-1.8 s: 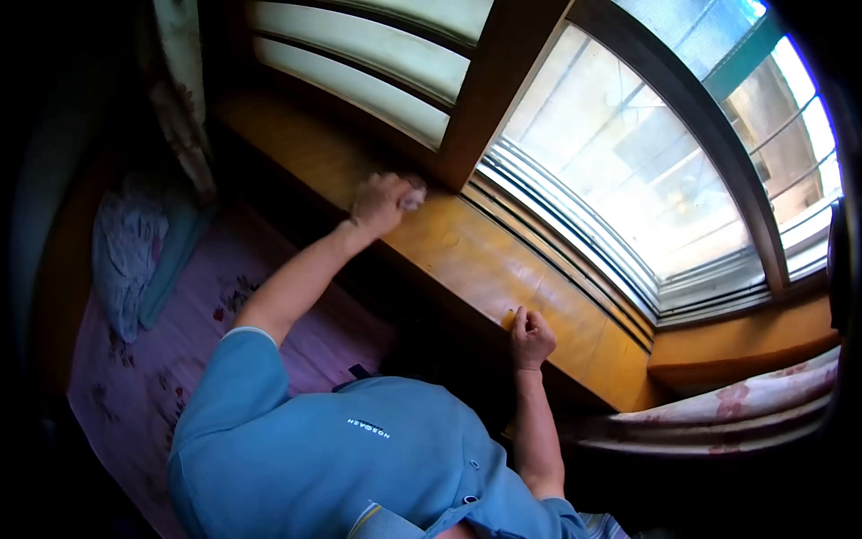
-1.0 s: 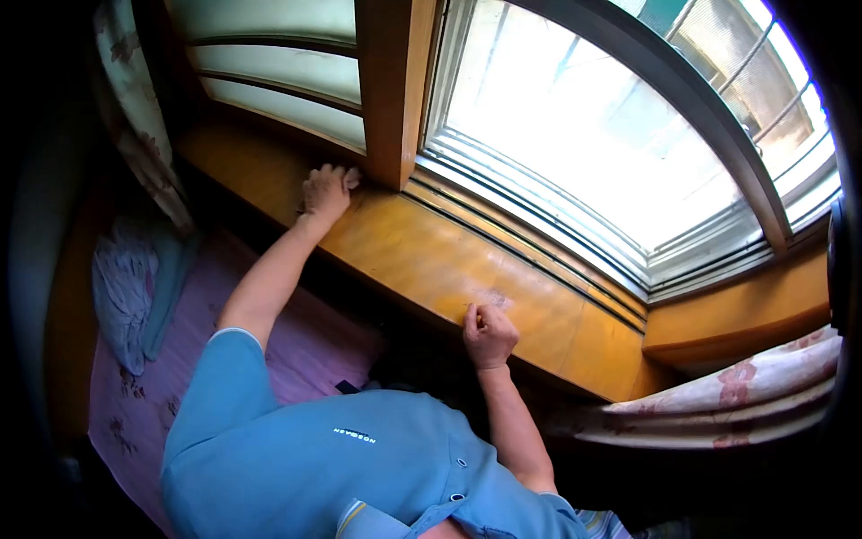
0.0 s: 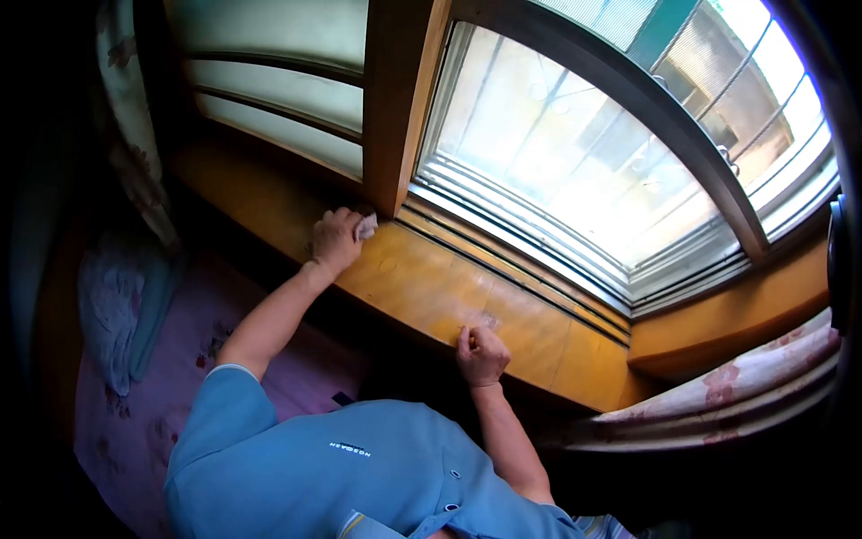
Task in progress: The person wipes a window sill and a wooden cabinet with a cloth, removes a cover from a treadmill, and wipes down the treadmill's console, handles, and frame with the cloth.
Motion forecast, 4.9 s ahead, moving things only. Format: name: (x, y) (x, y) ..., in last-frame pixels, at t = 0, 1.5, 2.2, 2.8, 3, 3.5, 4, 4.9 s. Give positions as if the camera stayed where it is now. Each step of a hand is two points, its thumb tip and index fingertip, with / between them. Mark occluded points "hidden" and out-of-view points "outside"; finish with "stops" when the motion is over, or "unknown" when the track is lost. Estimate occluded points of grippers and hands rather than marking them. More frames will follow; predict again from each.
pink cleaning cloth: (362, 225) (451, 318) (343, 240) (320, 227) (355, 254) (381, 287) (418, 362) (404, 361)
left hand: (363, 233)/(367, 222) (456, 329)/(464, 311) (346, 248)/(340, 236) (318, 238)/(318, 222) (352, 271)/(355, 255) (381, 300)/(382, 286) (409, 371)/(419, 360) (405, 365)/(408, 356)
right hand: (466, 328)/(471, 341) (451, 332)/(467, 306) (461, 331)/(465, 322) (463, 323)/(466, 320) (462, 324)/(465, 322) (461, 331)/(464, 328) stops

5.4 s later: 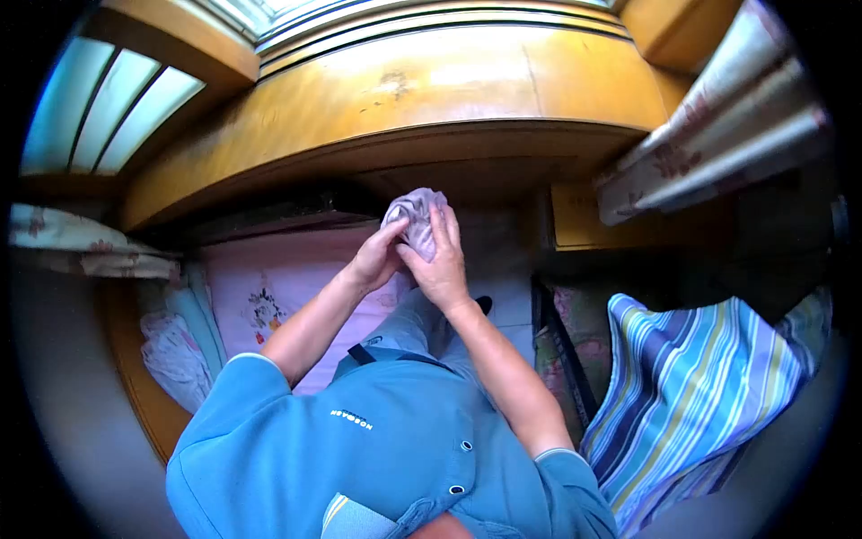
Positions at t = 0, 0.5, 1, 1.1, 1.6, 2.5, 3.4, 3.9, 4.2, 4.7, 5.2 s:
pink cleaning cloth: (416, 221) (553, 176) (384, 179) (362, 181) (482, 172) (549, 158) (437, 179) (496, 180) (417, 195) (411, 197) (422, 195)
left hand: (403, 219)/(424, 213) (419, 205)/(425, 186) (365, 206)/(374, 186) (348, 210)/(353, 187) (377, 246)/(386, 218) (378, 261)/(385, 232) (396, 241)/(399, 218) (386, 240)/(389, 227) (386, 239)/(389, 228) (400, 209)/(404, 200) (415, 198)/(426, 196)
right hand: (402, 249)/(431, 202) (537, 173)/(557, 168) (376, 192)/(388, 178) (357, 195)/(366, 181) (499, 172)/(517, 167) (557, 162)/(570, 164) (421, 185)/(431, 175) (485, 173)/(511, 171) (426, 199)/(439, 185) (411, 201)/(417, 188) (409, 208)/(418, 193)

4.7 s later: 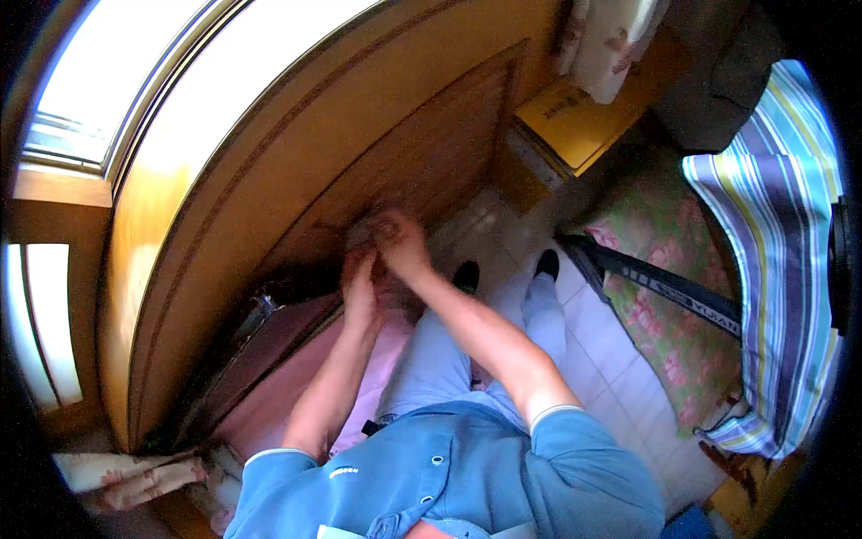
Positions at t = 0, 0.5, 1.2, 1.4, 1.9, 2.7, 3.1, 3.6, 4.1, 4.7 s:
pink cleaning cloth: (372, 230) (383, 221) (388, 214) (391, 222) (402, 208) (535, 140) (536, 236) (551, 330) (607, 399) (696, 211)
striped fabric cover: (773, 249) (773, 249) (773, 249) (773, 249) (773, 249) (773, 249) (773, 249) (773, 249) (773, 249) (801, 253)
left hand: (366, 250)/(365, 239) (376, 228)/(390, 219) (373, 242)/(383, 233) (382, 249)/(388, 242) (392, 229)/(402, 215) (494, 250)/(489, 239) (487, 247)/(480, 240) (516, 299)/(525, 300) (616, 392)/(617, 377) (704, 187)/(705, 195)
right hand: (374, 234)/(371, 214) (379, 245)/(377, 221) (380, 224)/(389, 193) (400, 229)/(408, 206) (394, 231)/(404, 197) (541, 157)/(534, 141) (540, 239)/(548, 218) (593, 350)/(600, 331) (607, 418)/(645, 382) (753, 435)/(749, 451)

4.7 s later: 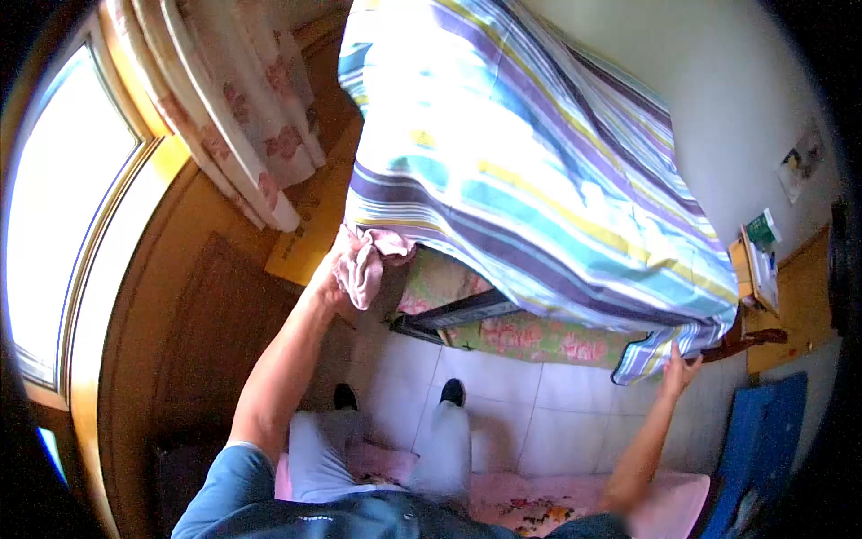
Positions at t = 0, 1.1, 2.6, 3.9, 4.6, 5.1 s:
pink cleaning cloth: (365, 261) outside (366, 25) outside (444, 24) (474, 60)
striped fabric cover: (519, 182) (610, 19) (546, 42) (541, 23) (555, 21) (543, 33)
left hand: (359, 239)/(366, 243) outside outside outside (509, 85)/(494, 37) (543, 127)/(529, 82)
right hand: (676, 342)/(693, 352) (794, 177)/(785, 175) (698, 142)/(727, 117) (627, 89)/(628, 67) (651, 106)/(655, 91) (630, 66)/(641, 61)

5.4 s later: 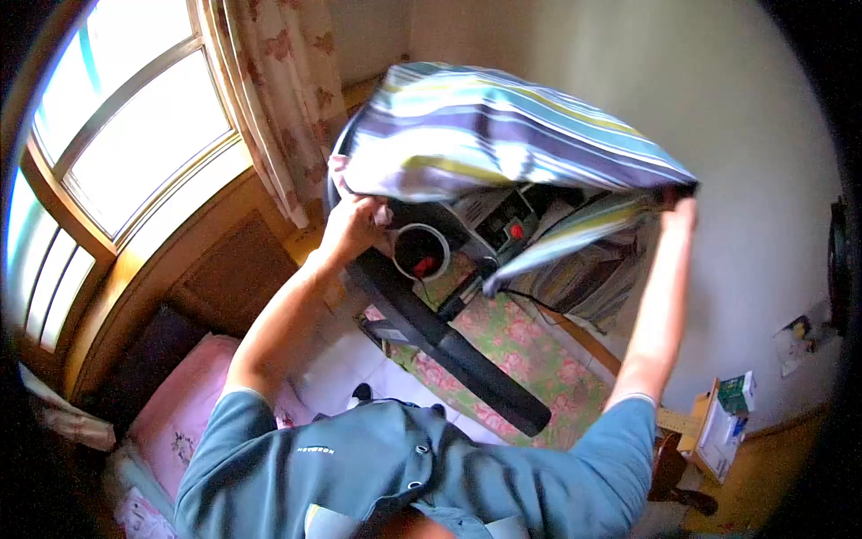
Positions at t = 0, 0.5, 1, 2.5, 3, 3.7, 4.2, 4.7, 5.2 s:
pink cleaning cloth: (356, 190) (360, 185) (421, 244) (484, 368) (528, 407) (554, 413) (532, 394) (519, 363) (505, 362)
striped fabric cover: (525, 151) (661, 315) (609, 417) (534, 409) stops
left hand: (380, 224)/(381, 202) (386, 217)/(384, 196) (406, 196)/(402, 185) (337, 235)/(322, 218) (377, 257)/(360, 231) (417, 279)/(423, 272) (416, 282)/(424, 276) (417, 279)/(422, 270) (423, 280)/(424, 269)
right hand: (685, 182)/(677, 171) (746, 373)/(745, 366) (681, 385)/(690, 385) (487, 368)/(490, 343) (529, 434)/(529, 419) (566, 406)/(558, 390) (535, 375)/(523, 367) (519, 358)/(503, 350) (503, 360)/(497, 360)

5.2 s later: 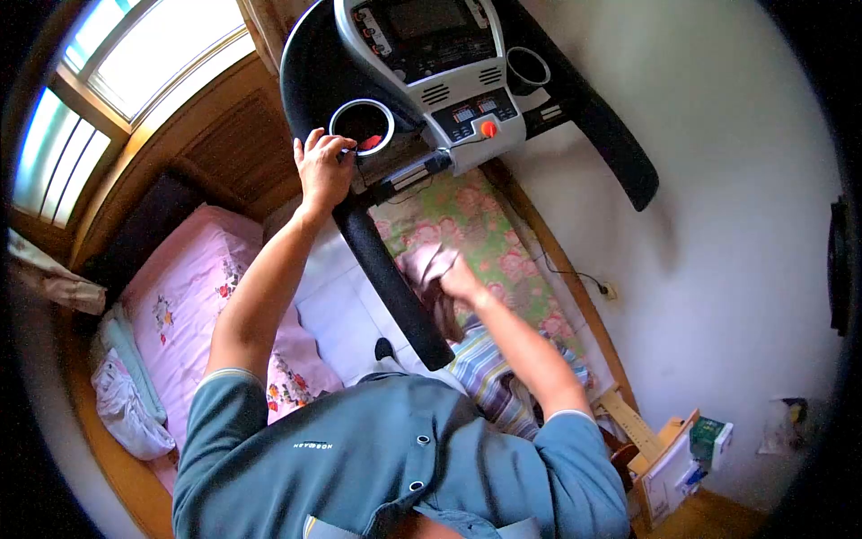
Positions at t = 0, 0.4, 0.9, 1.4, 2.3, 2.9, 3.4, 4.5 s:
pink cleaning cloth: (428, 272) (494, 136) (621, 147) (558, 67) outside outside (320, 6) outside
left hand: (349, 154)/(352, 144) (347, 156)/(349, 146) (355, 160)/(353, 144) (457, 126)/(464, 87) (466, 121)/(460, 94) stops
right hand: (427, 270)/(420, 267) (487, 138)/(501, 118) (632, 151)/(650, 134) (561, 76)/(564, 56) outside outside (322, 23)/(297, 20) (472, 5)/outside

